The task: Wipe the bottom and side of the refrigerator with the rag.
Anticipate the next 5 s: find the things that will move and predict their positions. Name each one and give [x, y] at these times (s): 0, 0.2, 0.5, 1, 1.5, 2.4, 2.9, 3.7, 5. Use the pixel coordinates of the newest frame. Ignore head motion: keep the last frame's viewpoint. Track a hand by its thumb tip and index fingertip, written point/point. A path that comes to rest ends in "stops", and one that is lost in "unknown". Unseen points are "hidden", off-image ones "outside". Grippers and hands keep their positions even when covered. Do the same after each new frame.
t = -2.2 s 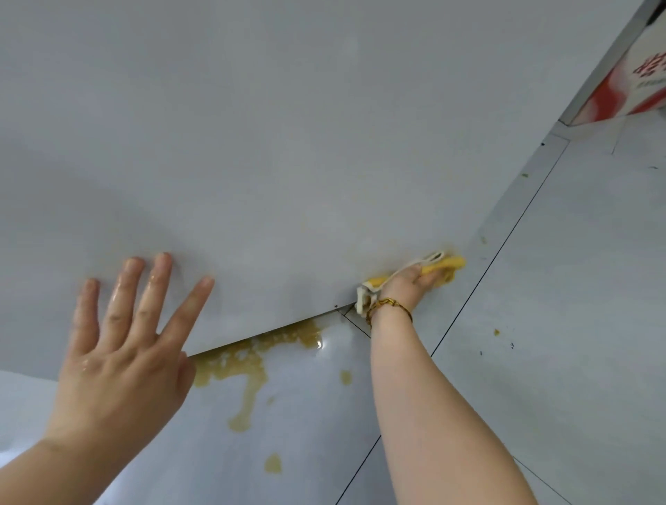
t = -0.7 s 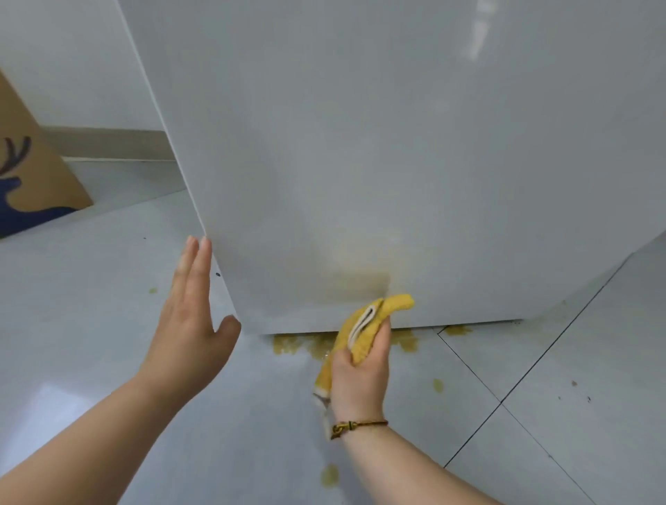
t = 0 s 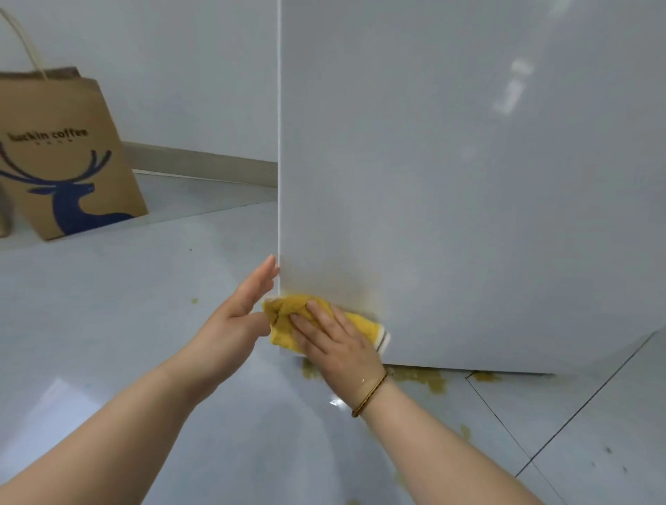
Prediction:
yellow rag with white trim: [312, 321] [297, 338] [408, 331] hidden hidden hidden outside [587, 352] outside
left hand: [265, 317]/[281, 245] [257, 325]/[279, 275] [397, 329]/[405, 247] unknown
right hand: [312, 327]/[294, 319] [329, 353]/[296, 340] [428, 345]/[395, 300] unknown

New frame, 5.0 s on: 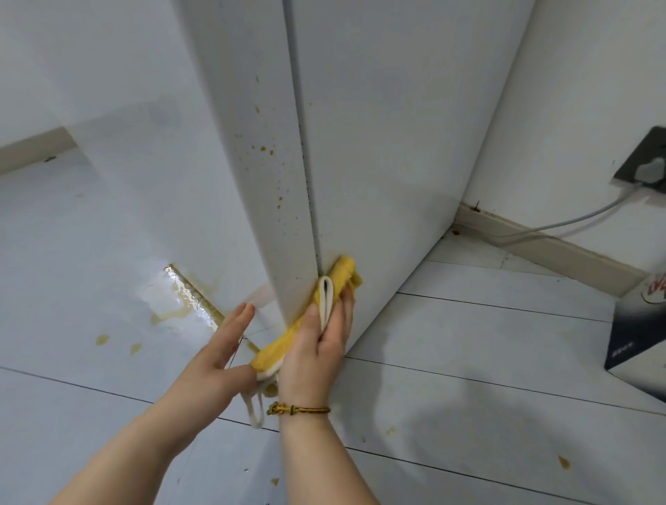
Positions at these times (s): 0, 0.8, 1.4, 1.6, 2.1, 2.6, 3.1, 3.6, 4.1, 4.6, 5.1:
yellow rag with white trim: [308, 321] [312, 391] [301, 308] [297, 336] [287, 313] [259, 240] [260, 188] outside hidden hidden hidden
left hand: [253, 380]/[259, 297] [249, 392]/[247, 287] [261, 346]/[244, 259] [212, 321]/[195, 218] [188, 263]/[167, 155] [195, 247]/[170, 159] [202, 199]/[193, 175] unknown
right hand: [310, 309]/[334, 275] [323, 371]/[326, 349] [301, 292]/[327, 255] [301, 302]/[322, 277] [285, 285]/[320, 246] [242, 216]/[302, 160] [240, 198]/[284, 106] unknown

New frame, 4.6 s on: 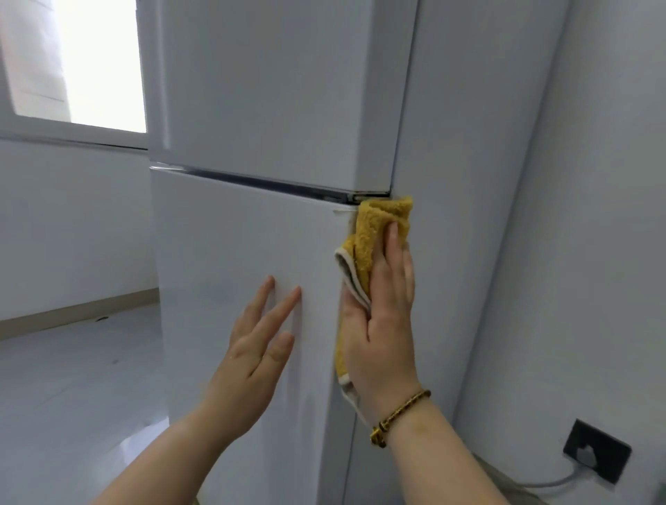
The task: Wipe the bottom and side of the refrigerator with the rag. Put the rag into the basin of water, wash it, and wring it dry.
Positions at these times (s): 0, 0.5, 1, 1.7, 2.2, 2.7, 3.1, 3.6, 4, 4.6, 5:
yellow rag with white trim: [364, 255] [351, 211] [393, 287] [358, 289] [270, 263] [280, 413] outside [75, 421] outside outside outside
left hand: [300, 340]/[305, 284] [298, 349]/[304, 289] [309, 352]/[303, 292] [294, 336]/[300, 288] [234, 378]/[243, 326] [160, 422]/[177, 368] [186, 469]/[191, 435] [61, 354]/[45, 368] outside outside outside
right hand: [337, 286]/[367, 224] [332, 256]/[352, 190] [376, 296]/[398, 254] [340, 313]/[365, 252] [276, 293]/[253, 266] [219, 448]/[222, 401] outside/[174, 502] [86, 391]/[70, 397] outside outside outside

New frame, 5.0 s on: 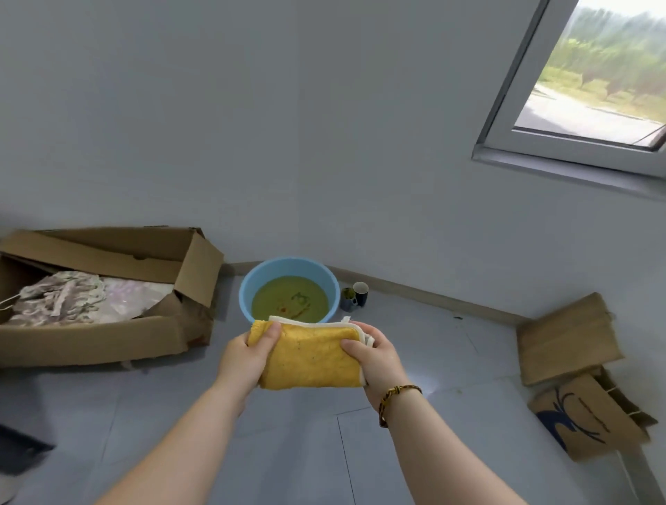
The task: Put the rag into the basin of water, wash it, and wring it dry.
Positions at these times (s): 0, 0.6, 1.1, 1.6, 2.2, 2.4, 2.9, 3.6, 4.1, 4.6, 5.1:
yellow rag with white trim: [310, 356] [286, 265] [288, 304] [286, 308] [283, 285] [280, 296] [284, 293] [285, 277] [282, 288] [289, 289] [288, 282]
left hand: [278, 313]/[279, 326] [277, 250]/[276, 253] [283, 289]/[280, 292] [278, 294]/[273, 297] [278, 274]/[283, 284] [275, 276]/[282, 282] [281, 276]/[285, 285] [284, 261]/[289, 269] [283, 277]/[296, 290] [286, 292]/[285, 289] [289, 275]/[285, 279]
right hand: [339, 338]/[341, 321] [298, 260]/[304, 255] [290, 296]/[299, 294] [293, 303]/[298, 302] [285, 277]/[283, 282] [282, 277]/[280, 282] [288, 279]/[284, 284] [276, 289]/[280, 270] [287, 275]/[284, 275] [291, 289]/[291, 291] [298, 282]/[298, 279]

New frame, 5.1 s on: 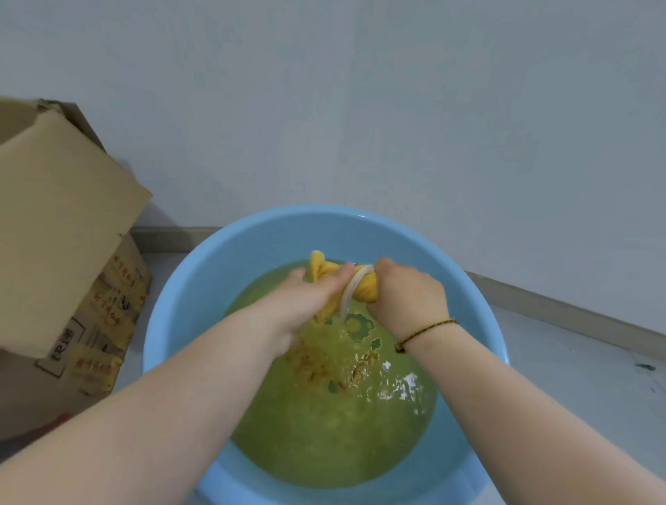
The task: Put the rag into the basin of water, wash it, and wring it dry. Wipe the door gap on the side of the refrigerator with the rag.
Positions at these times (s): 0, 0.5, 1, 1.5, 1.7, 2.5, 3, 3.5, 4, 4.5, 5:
yellow rag with white trim: [346, 284] [315, 275] [311, 301] [369, 214] [421, 35] hidden hidden hidden hidden hidden hidden
left hand: [366, 261]/[334, 271] [303, 223]/[306, 224] [303, 227]/[305, 271] [360, 209]/[367, 214] [423, 28]/[433, 12] unknown
right hand: [376, 286]/[377, 276] [320, 310]/[325, 302] [306, 344]/[324, 343] [347, 252]/[361, 245] [387, 113]/[408, 72] unknown

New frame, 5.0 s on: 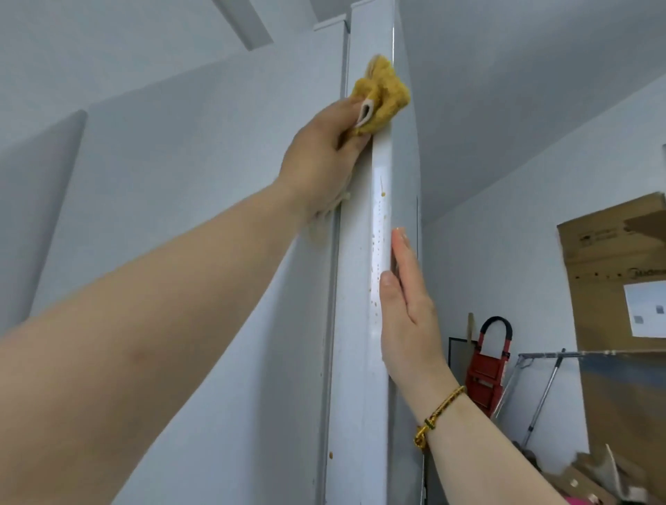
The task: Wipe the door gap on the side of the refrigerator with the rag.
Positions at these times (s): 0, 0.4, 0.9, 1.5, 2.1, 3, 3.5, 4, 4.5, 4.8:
yellow rag with white trim: [375, 104] [369, 135] [377, 26] [371, 169] [362, 295] [361, 412] outside outside outside outside
left hand: [369, 131]/[381, 112] [346, 166]/[359, 132] [362, 53]/[379, 30] [355, 203]/[378, 159] [337, 332]/[375, 294] [332, 458]/[379, 400] outside outside outside outside
right hand: [377, 269]/[391, 229] [373, 267]/[389, 228] [374, 270]/[392, 229] [392, 276]/[390, 223] [390, 279]/[390, 226] [387, 412]/[401, 362] [391, 418]/[400, 363] [393, 422]/[391, 363] [394, 430]/[392, 369] outside

